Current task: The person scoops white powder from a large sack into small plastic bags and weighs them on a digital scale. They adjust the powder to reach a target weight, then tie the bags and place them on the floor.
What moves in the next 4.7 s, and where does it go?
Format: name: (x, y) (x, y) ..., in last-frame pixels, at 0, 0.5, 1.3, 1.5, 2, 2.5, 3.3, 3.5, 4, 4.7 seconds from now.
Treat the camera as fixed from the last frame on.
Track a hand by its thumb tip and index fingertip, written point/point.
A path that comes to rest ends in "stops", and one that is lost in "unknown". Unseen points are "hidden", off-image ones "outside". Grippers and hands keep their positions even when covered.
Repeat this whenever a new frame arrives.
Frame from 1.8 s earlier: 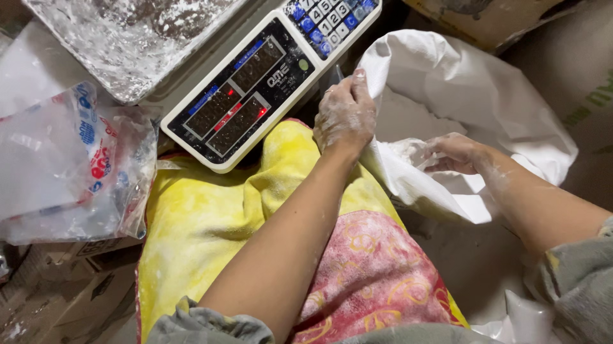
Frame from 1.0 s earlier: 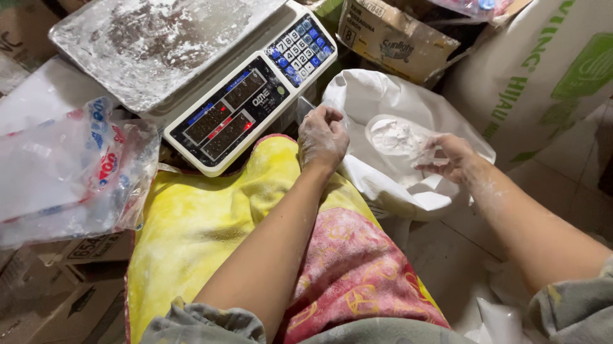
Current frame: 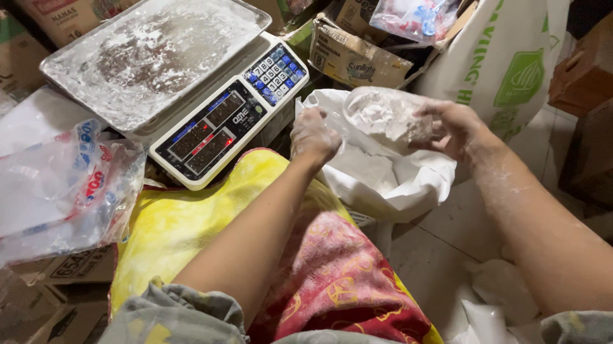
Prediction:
translucent plastic scoop: (385, 116) (401, 91) (409, 75) (409, 74) (409, 75) (411, 76) (429, 76) (426, 74) (396, 109) (361, 143)
small clear plastic bag: (303, 111) (356, 129) (376, 142) (378, 145) (379, 147) (384, 151) (386, 156) (380, 157) (347, 142) (330, 136)
left hand: (333, 127)/(323, 110) (363, 123)/(353, 84) (379, 115)/(379, 98) (381, 117)/(378, 99) (384, 118)/(384, 104) (388, 122)/(374, 103) (389, 124)/(389, 101) (384, 122)/(378, 101) (341, 134)/(337, 112) (324, 138)/(317, 115)
right hand: (419, 112)/(416, 116) (418, 79)/(436, 53) (389, 90)/(413, 42) (388, 93)/(410, 44) (390, 99)/(401, 48) (391, 102)/(400, 53) (409, 96)/(431, 47) (407, 94)/(431, 44) (386, 126)/(403, 85) (366, 168)/(372, 122)

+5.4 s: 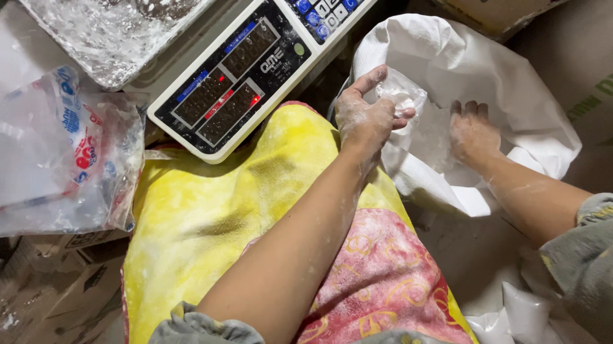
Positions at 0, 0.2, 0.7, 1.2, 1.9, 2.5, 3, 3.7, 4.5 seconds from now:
translucent plastic scoop: (436, 134) (441, 142) (430, 149) (446, 149) (485, 118) (512, 127) (546, 70) outside outside
small clear plastic bag: (400, 105) (399, 105) (401, 110) (391, 112) (389, 116) (417, 125) (437, 80) outside outside
left hand: (388, 102)/(384, 69) (386, 104)/(382, 71) (391, 106)/(389, 71) (380, 108)/(371, 76) (376, 112)/(368, 80) (409, 122)/(414, 76) (459, 1)/outside unknown
right hand: (458, 138)/(457, 106) (453, 153)/(458, 116) (430, 169)/(434, 131) (472, 137)/(470, 129) (526, 127)/(519, 123) (559, 133)/(551, 127) outside/(580, 78) outside outside

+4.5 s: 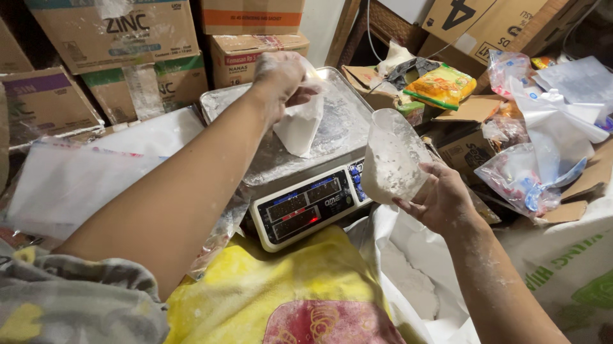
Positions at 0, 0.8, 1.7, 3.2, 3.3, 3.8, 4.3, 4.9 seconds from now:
translucent plastic scoop: (395, 159) (397, 158) (358, 63) (366, 77) (368, 76) (360, 58) (354, 54) (355, 51)
left hand: (297, 72)/(308, 66) (296, 72)/(300, 59) (304, 78)/(308, 61) (290, 72)/(286, 55) (286, 75)/(283, 61) (284, 86)/(289, 71) (287, 88)/(291, 79) (284, 91)/(289, 79)
right hand: (425, 164)/(407, 166) (427, 161)/(414, 160) (387, 47)/(395, 31) (395, 59)/(396, 56) (398, 58)/(398, 55) (382, 42)/(393, 13) (373, 43)/(389, 13) (379, 44)/(393, 15)

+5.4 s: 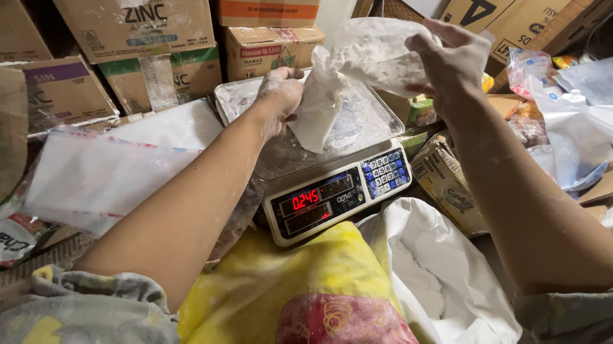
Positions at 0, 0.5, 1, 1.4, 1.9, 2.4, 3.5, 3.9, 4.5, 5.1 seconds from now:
translucent plastic scoop: (381, 54) (391, 72) (394, 77) (406, 75) (340, 19) (189, 115) (191, 146) (216, 166) stops
left hand: (298, 87)/(305, 76) (298, 90)/(306, 80) (295, 90)/(303, 84) (283, 91)/(293, 81) (203, 81)/(213, 69) (112, 99)/(142, 103) (157, 109)/(141, 86) (257, 70)/(247, 47) (326, 54)/(309, 64) (320, 65)/(324, 70)
right hand: (412, 42)/(424, 21) (427, 60)/(422, 62) (427, 71)/(425, 69) (443, 67)/(448, 74) (385, 6)/(380, 19) (209, 124)/(214, 132) (245, 146)/(248, 140) (342, 105)/(343, 105) (351, 86)/(347, 88) (344, 76)/(346, 80)

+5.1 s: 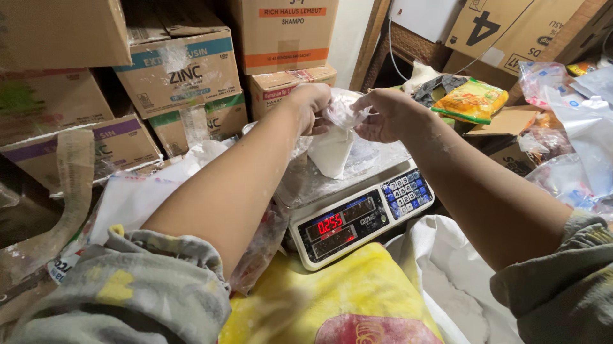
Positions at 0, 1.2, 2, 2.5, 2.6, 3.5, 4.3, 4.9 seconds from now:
small clear plastic bag: (333, 141) (327, 135) (324, 138) (322, 142) (325, 140) (320, 129) (333, 141) (372, 156)
left hand: (332, 101)/(336, 105) (304, 84)/(300, 79) (314, 72)/(295, 70) (313, 93)/(317, 91) (312, 83)/(304, 80) (296, 79)/(282, 68) (337, 105)/(308, 75) (382, 89)/(394, 102)
right hand: (354, 108)/(357, 111) (356, 105)/(359, 101) (355, 93)/(347, 88) (343, 95)/(342, 90) (349, 87)/(344, 81) (353, 92)/(354, 70) (333, 77)/(336, 97) (372, 22)/(367, 8)

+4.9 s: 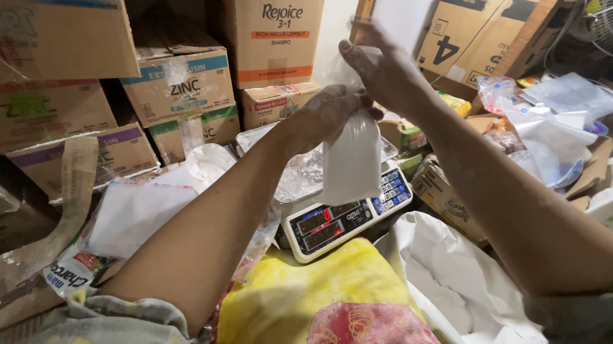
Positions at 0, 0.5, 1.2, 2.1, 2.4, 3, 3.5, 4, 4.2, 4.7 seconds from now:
small clear plastic bag: (351, 155) (345, 258) (359, 288) (340, 239) (419, 201) (371, 167) (372, 267) outside outside outside
left hand: (359, 95)/(370, 107) (375, 212)/(381, 221) (392, 267)/(378, 279) (360, 210)/(370, 215) (390, 139)/(384, 140) (357, 155)/(351, 158) (389, 224)/(393, 220) (451, 291)/(442, 286) (447, 300)/(439, 295) (438, 301)/(439, 284)
right hand: (345, 37)/(341, 26) (350, 212)/(346, 175) (406, 279)/(422, 281) (400, 203)/(378, 199) (380, 169)/(361, 168) (351, 180)/(352, 185) (410, 220)/(393, 222) (454, 270)/(436, 274) (450, 276)/(440, 287) (435, 293)/(430, 278)

